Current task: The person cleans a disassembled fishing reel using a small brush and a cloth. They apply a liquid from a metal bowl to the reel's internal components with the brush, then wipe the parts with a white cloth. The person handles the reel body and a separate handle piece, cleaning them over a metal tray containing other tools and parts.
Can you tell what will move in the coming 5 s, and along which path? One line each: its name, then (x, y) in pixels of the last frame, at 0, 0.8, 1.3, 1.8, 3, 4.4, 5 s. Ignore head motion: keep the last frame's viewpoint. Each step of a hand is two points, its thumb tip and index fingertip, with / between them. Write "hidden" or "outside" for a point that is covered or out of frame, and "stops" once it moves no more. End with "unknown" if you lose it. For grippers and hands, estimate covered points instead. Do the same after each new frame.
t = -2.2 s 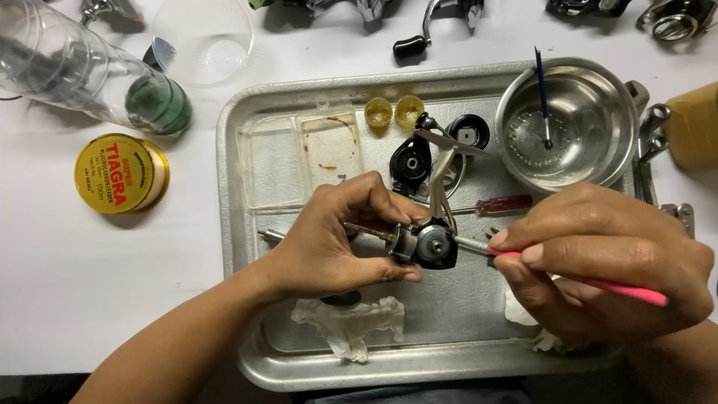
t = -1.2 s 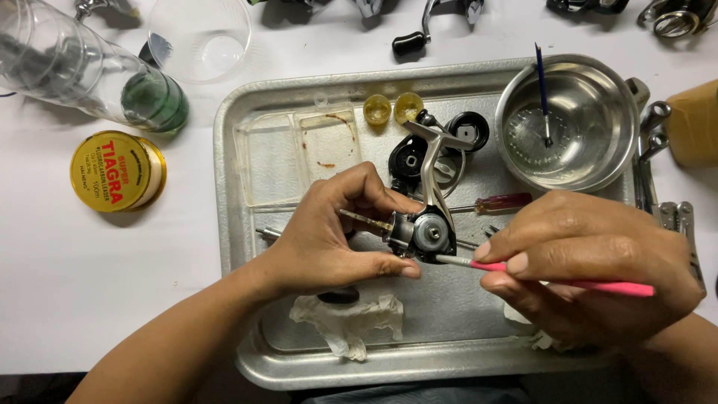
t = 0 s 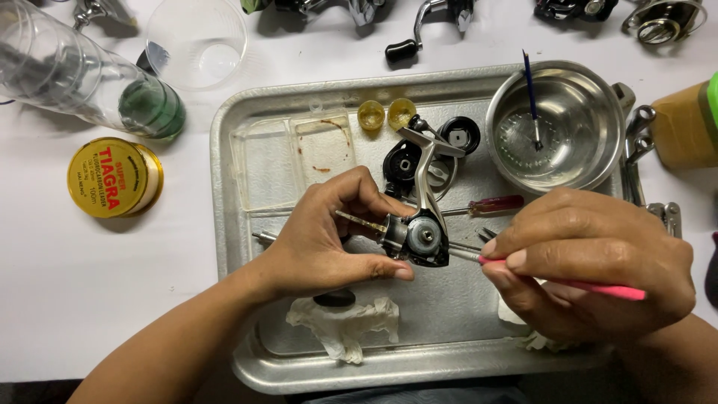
silver fishing reel body: (423, 233) (424, 238) (425, 239) (427, 245) (429, 252) (426, 251) (423, 242)
pink-handled brush: (544, 276) (547, 291) (549, 295) (530, 287) (576, 268) (531, 279) (550, 246)
left hand: (409, 276)/(376, 224) (408, 281)/(383, 227) (409, 281)/(383, 227) (409, 288)/(388, 234) (409, 292)/(398, 237) (410, 292)/(394, 236) (406, 281)/(385, 230)
right hand: (487, 264)/(519, 260) (494, 286)/(527, 284) (493, 289)/(523, 283) (477, 281)/(502, 276) (520, 269)/(540, 250) (475, 261)/(501, 262) (491, 243)/(516, 234)

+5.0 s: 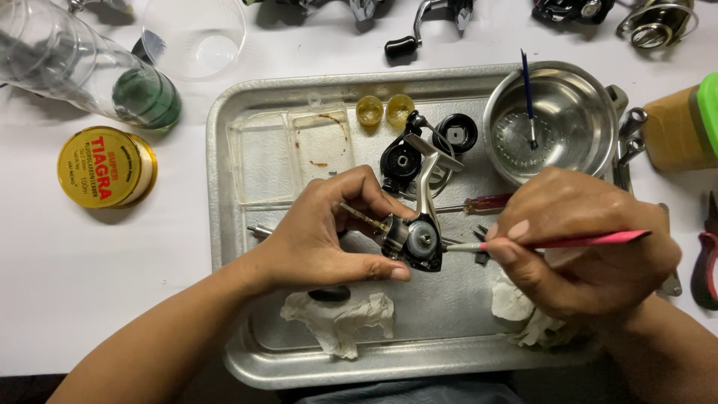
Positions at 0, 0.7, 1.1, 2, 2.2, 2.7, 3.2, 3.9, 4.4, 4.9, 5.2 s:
silver fishing reel body: (421, 238) (324, 156) (183, 75) (233, 95) (261, 109) (300, 130) (306, 129) (313, 132) (355, 159) (400, 203) (407, 230)
pink-handled brush: (546, 242) (655, 91) outside hidden hidden hidden hidden hidden (329, 114) stops
reel side cover plate: hidden (328, 224) (328, 224) (328, 224) (328, 224) (328, 224) (328, 224) (382, 226) (445, 229) (462, 220) (433, 233)
left hand: (404, 276)/(384, 225) (317, 211)/(269, 152) (177, 139)/(136, 88) (232, 152)/(185, 105) (254, 162)/(213, 117) (291, 177)/(253, 127) (301, 173)/(259, 128) (308, 179)/(267, 130) (348, 201)/(312, 155) (388, 247)/(356, 198) (393, 279)/(369, 221)
right hand: (488, 239)/(513, 230) (687, 75)/(702, 34) (404, 9)/outside (343, 112)/(346, 89) (356, 103)/(362, 95) (352, 76)/(345, 60) (442, 153)/(437, 150) (328, 252)/(324, 252) (433, 272)/(458, 215) (449, 263)/(459, 192) (415, 274)/(438, 217)

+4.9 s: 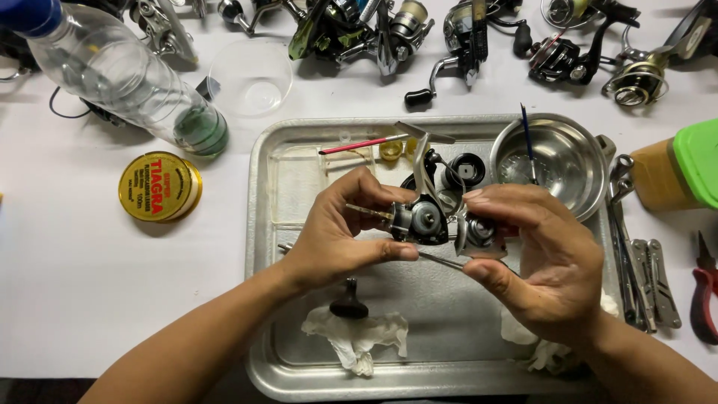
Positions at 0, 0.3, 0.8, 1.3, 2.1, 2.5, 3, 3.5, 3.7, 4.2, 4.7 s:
silver fishing reel body: (425, 218) (432, 239) (428, 241) (428, 242) (428, 242) (428, 244) (427, 247) (427, 245) (429, 244) (436, 251) (436, 250)
reel side cover plate: (478, 233) (453, 244) (443, 245) (440, 246) (440, 245) (440, 247) (440, 251) (439, 246) (441, 246) (447, 253) (446, 252)
left hand: (414, 255)/(387, 212) (419, 282)/(399, 231) (416, 280)/(399, 232) (416, 284)/(401, 233) (415, 283)/(401, 232) (416, 283)/(403, 232) (419, 274)/(402, 243) (421, 280)/(407, 239) (422, 281)/(402, 242) (423, 280)/(409, 253) (427, 280)/(407, 253)
right hand: (468, 267)/(476, 208) (439, 276)/(459, 228) (428, 271)/(450, 237) (427, 266)/(448, 236) (429, 264)/(448, 231) (426, 266)/(446, 231) (428, 261)/(448, 231) (430, 265)/(444, 228) (450, 274)/(463, 219) (453, 266)/(454, 220) (456, 264)/(459, 222)

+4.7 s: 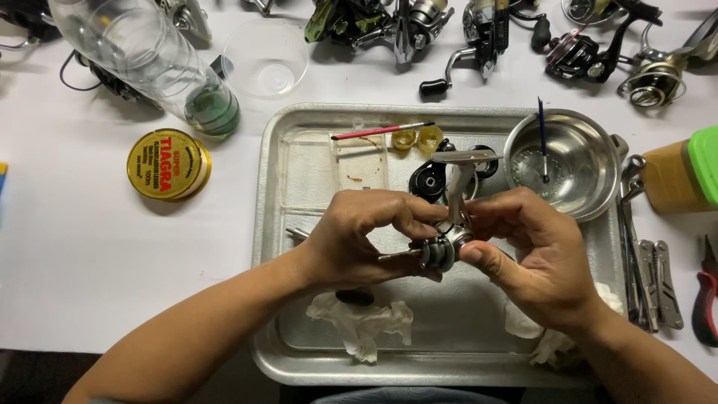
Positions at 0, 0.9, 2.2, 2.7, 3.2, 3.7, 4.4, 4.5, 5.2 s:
silver fishing reel body: (448, 239) (451, 231) (443, 223) (445, 224) (442, 231) (442, 241) (440, 253) (441, 256) (449, 261)
reel side cover plate: (459, 241) (464, 234) (446, 230) (449, 230) (448, 243) (449, 254) hidden hidden hidden
left hand: (439, 267)/(420, 240) (435, 281)/(428, 223) (439, 249)/(411, 218) (444, 253)/(429, 195) (443, 267)/(443, 217) (449, 276)/(449, 228) (432, 257)/(430, 237) (434, 246)/(429, 241) (445, 256)/(441, 250)
right hand: (466, 254)/(471, 213) (447, 259)/(464, 213) (460, 248)/(454, 206) (460, 249)/(462, 203) (457, 262)/(469, 218) (459, 271)/(469, 235) (468, 267)/(477, 254) (469, 266)/(477, 255) (457, 270)/(461, 255)

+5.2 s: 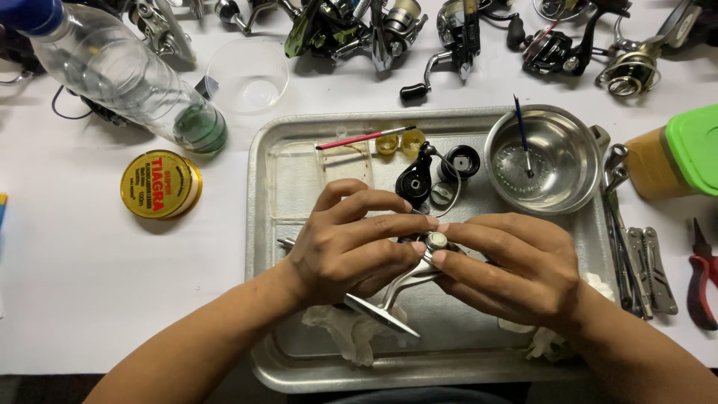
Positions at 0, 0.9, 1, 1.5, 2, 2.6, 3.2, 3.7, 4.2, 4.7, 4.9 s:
silver fishing reel body: (426, 260) (415, 209) (409, 200) (341, 131) (297, 138) (284, 140) (303, 145) (304, 149) (335, 177) (341, 200) (339, 202)
reel side cover plate: hidden (421, 213) (414, 203) (347, 134) (301, 141) (288, 142) (307, 147) (308, 150) (341, 180) (350, 203) (347, 206)
left hand: (421, 255)/(418, 251) (413, 242)/(405, 195) (405, 233)/(395, 188) (345, 173)/(326, 133) (307, 172)/(279, 138) (298, 170)/(270, 140) (311, 173)/(292, 149) (312, 175)/(292, 152) (343, 207)/(325, 173) (353, 225)/(334, 190) (351, 225)/(336, 193)
right hand: (436, 269)/(438, 254) (467, 226)/(467, 198) (475, 218)/(475, 191) (495, 198)/(503, 186) (408, 190)/(402, 189) (350, 192)/(368, 192) (343, 183)/(338, 185) (354, 185)/(358, 197) (408, 181)/(401, 178) (360, 199)/(358, 188) (353, 200)/(354, 189)

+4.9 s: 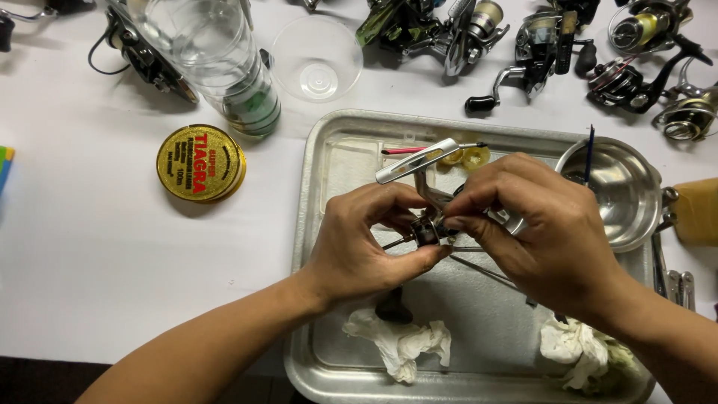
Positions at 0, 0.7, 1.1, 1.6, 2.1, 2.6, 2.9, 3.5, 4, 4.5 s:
silver fishing reel body: (435, 221) (436, 220) (434, 219) (434, 219) (435, 220) (434, 220) (435, 221) (376, 141) (376, 144) (380, 148)
reel side cover plate: (444, 227) hidden hidden hidden hidden hidden hidden (380, 143) (381, 147) (384, 150)
left hand: (444, 247)/(435, 211) (438, 247)/(433, 209) (435, 244)/(435, 207) (438, 245)/(432, 207) (440, 246)/(434, 210) (444, 244)/(436, 206) (441, 245)/(437, 208) (387, 172)/(357, 146) (389, 177)/(359, 146) (393, 182)/(362, 148)
right hand: (448, 220)/(454, 210) (454, 211)/(449, 210) (449, 219)/(456, 206) (453, 212)/(459, 197) (455, 207)/(461, 202) (452, 215)/(457, 201) (455, 213)/(461, 200) (417, 196)/(420, 196) (399, 204)/(423, 204) (405, 195)/(435, 196)

